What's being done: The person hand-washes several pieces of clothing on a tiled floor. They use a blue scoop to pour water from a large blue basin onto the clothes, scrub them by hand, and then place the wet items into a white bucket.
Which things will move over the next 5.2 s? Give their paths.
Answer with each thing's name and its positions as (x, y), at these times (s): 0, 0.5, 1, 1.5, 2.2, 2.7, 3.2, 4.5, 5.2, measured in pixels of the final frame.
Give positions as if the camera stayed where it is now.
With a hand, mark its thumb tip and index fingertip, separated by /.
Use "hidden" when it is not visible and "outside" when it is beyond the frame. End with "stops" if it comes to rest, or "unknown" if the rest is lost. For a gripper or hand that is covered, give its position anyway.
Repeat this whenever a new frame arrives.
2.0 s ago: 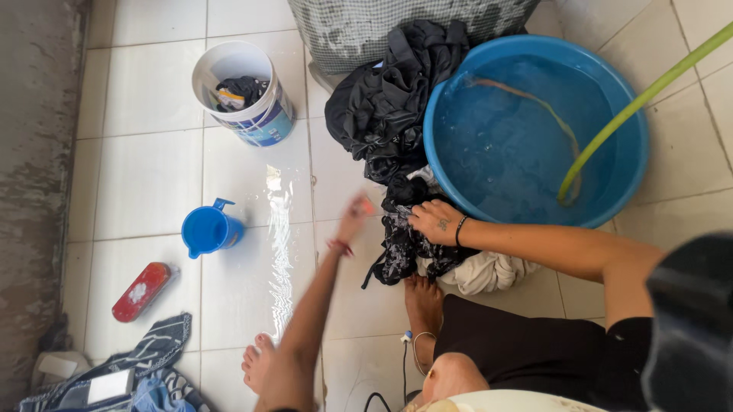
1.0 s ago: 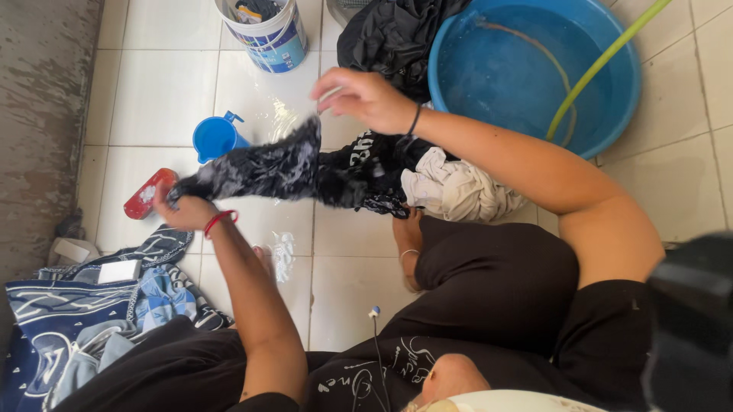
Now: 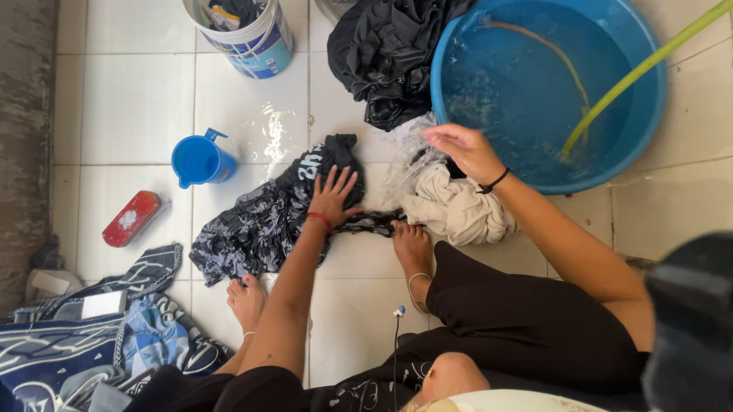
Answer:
blue plastic scoop: (202, 160) (202, 160) (211, 151) (399, 114) (463, 108) (495, 86) (375, 187) (367, 190) (344, 226)
black garment with white lettering: (329, 172) (343, 176) (367, 196) (378, 202) (359, 168) (333, 147) (310, 143) (329, 187) (313, 157)
cream garment: (460, 208) (478, 206) (464, 229) stops
left hand: (364, 211)/(357, 172) (386, 204)/(385, 178) (230, 169)/(216, 159) (368, 158)/(366, 135) (321, 127)/(312, 106) (332, 212)/(324, 195) (353, 199)/(343, 163) (279, 120)/(274, 116) (345, 201)/(329, 168)
right hand: (432, 147)/(421, 142) (413, 212)/(424, 199) (402, 185)/(400, 175) (407, 151)/(413, 136) (471, 135)/(469, 138) (474, 133)/(484, 126) (384, 217)/(381, 206) (382, 221)/(385, 215) (331, 197)/(339, 197)

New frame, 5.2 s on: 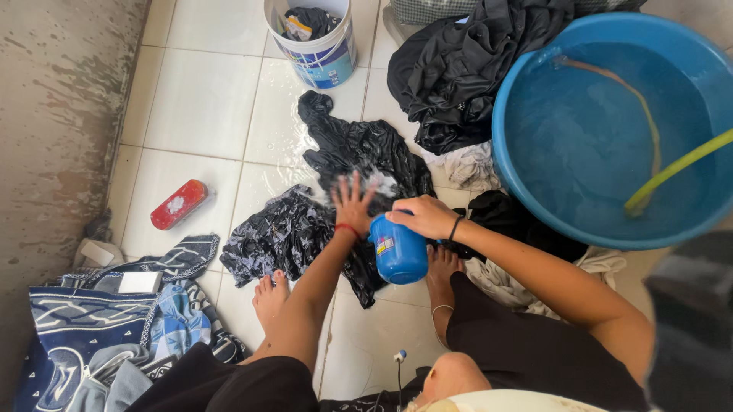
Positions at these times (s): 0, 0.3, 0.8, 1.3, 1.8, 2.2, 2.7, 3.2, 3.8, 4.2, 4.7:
blue plastic scoop: (399, 248) (503, 160) (538, 154) (530, 160) (428, 243) (427, 247) (410, 174) (427, 139) stops
black garment with white lettering: (366, 172) (377, 188) (375, 197) (389, 219) (387, 215) (380, 219) (383, 229) (419, 203) (611, 138) (527, 116) (528, 132)
left hand: (390, 219)/(380, 185) (397, 245)/(384, 213) (401, 216)/(388, 222) (388, 223)/(388, 202) (394, 201)/(386, 187) (397, 210)/(387, 191) (397, 242)/(388, 219) (424, 217)/(411, 189) (550, 112)/(581, 53) (518, 157)/(524, 126) (514, 173)/(512, 149)
right hand: (387, 216)/(393, 217) (507, 159)/(516, 156) (527, 171)/(532, 165) (524, 201)/(526, 193) (428, 266)/(428, 256) (408, 262)/(409, 251) (414, 202)/(409, 195) (432, 202)/(430, 175) (672, 140)/(694, 126) (505, 180)/(528, 142) (515, 175)/(512, 157)

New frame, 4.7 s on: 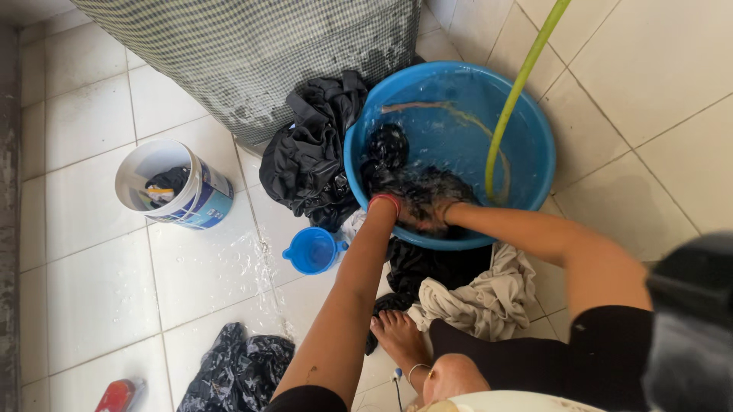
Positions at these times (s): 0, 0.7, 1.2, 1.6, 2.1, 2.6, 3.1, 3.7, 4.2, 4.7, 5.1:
blue plastic scoop: (313, 251) (313, 251) (313, 251) (313, 251) (313, 251) (313, 251) (313, 251) (331, 264) (444, 169) (432, 185) (437, 191)
black garment with white lettering: (415, 189) (442, 185) (453, 186) (467, 151) (409, 166) (307, 187) (222, 204) stops
white bucket with blue label: (174, 185) (174, 185) (174, 185) (174, 185) (174, 185) (174, 185) (174, 185) (174, 185) (222, 213) (228, 216) (228, 216)
left hand: (423, 225)/(413, 205) (410, 188)/(412, 157) (435, 218)/(421, 183) (458, 186)/(442, 155) (384, 162)/(374, 142) unknown
right hand: (430, 223)/(421, 208) (450, 165)/(450, 148) (432, 196)/(427, 180) (497, 134)/(482, 113) (486, 159)/(485, 129) (448, 174)/(442, 155) (409, 216)/(400, 204) (356, 270)/(348, 269) (445, 181)/(441, 178) (450, 209)/(436, 203) (442, 213)/(437, 209)

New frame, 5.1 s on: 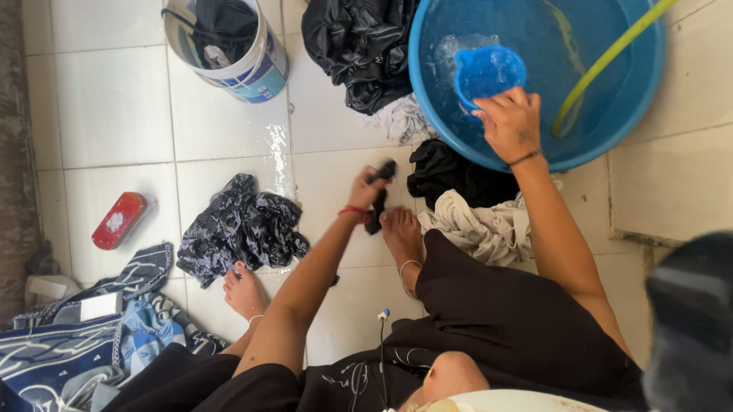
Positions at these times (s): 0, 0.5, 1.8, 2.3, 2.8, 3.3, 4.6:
blue plastic scoop: (489, 78) (397, 152) (490, 85) (526, 70) (516, 66) (507, 70) (502, 83)
small black sock: (379, 192) (357, 174) (388, 89) (468, 85) (463, 79) outside hidden
left hand: (388, 183)/(381, 175) (359, 148)/(346, 149) (400, 71)/(390, 56) (447, 94)/(448, 96) (419, 57)/(443, 49) outside (378, 120)/(374, 108)
right hand: (477, 113)/(473, 106) (410, 183)/(404, 178) (475, 112)/(481, 107) (500, 101)/(502, 95) (501, 106)/(498, 91) (497, 103)/(495, 89) (498, 119)/(493, 107)

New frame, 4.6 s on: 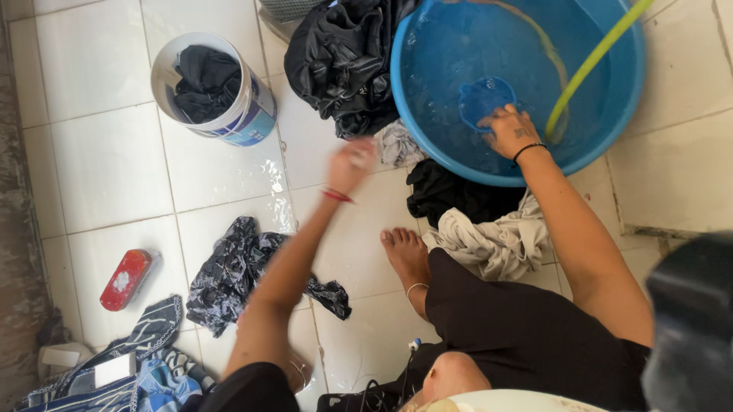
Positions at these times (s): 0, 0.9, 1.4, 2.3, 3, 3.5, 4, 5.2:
blue plastic scoop: (487, 104) (476, 130) (434, 134) (429, 115) (357, 134) (268, 342) (281, 310) (391, 213)
black and grey floral garment: (235, 275) (231, 313) (244, 304) (267, 274) (239, 278) (277, 248) (265, 253) (233, 279)
left hand: (372, 154)/(367, 143) (309, 267)/(287, 264) (311, 256)/(303, 251) (147, 192)/(145, 186) (283, 263)/(257, 254) (321, 261)/(298, 235) (306, 274)/(287, 254) (204, 310)/(187, 296)
right hand: (488, 137)/(482, 126) (474, 135)/(475, 129) (439, 130)/(442, 120) (438, 122)/(442, 112) (396, 145)/(394, 138) (333, 290)/(330, 285) (339, 268)/(338, 259) (265, 242)/(265, 224)

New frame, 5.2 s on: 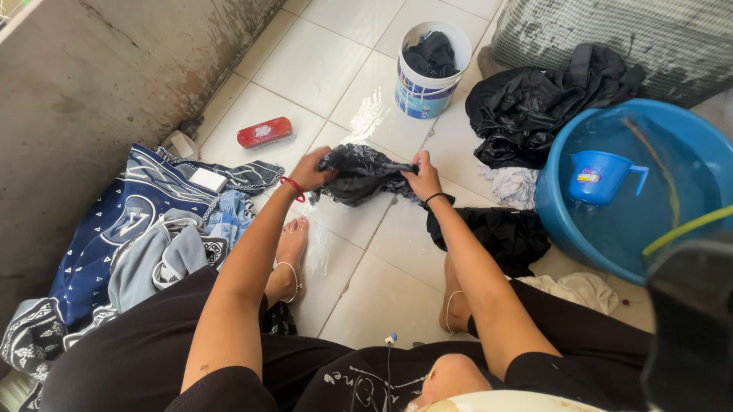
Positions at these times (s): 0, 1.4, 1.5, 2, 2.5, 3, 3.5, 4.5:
blue plastic scoop: (600, 177) (600, 177) (600, 177) (600, 177) (595, 234) (586, 195) (541, 165) (377, 280)
black and grey floral garment: (364, 174) (365, 54) (366, 44) (367, 152) (356, 155) (370, 161) (366, 175) (365, 180)
left hand: (335, 173)/(334, 156) (286, 50)/(286, 41) (288, 50)/(289, 34) (371, 225)/(364, 219) (380, 257)/(373, 243) (358, 239)/(359, 231) (324, 246)/(327, 234) (343, 291)/(355, 280)
right hand: (400, 172)/(412, 162) (429, 50)/(421, 18) (438, 42)/(433, 17) (514, 151)/(516, 147) (572, 218)/(597, 219) (577, 199)/(587, 202) (544, 167)/(544, 167) (382, 291)/(380, 286)

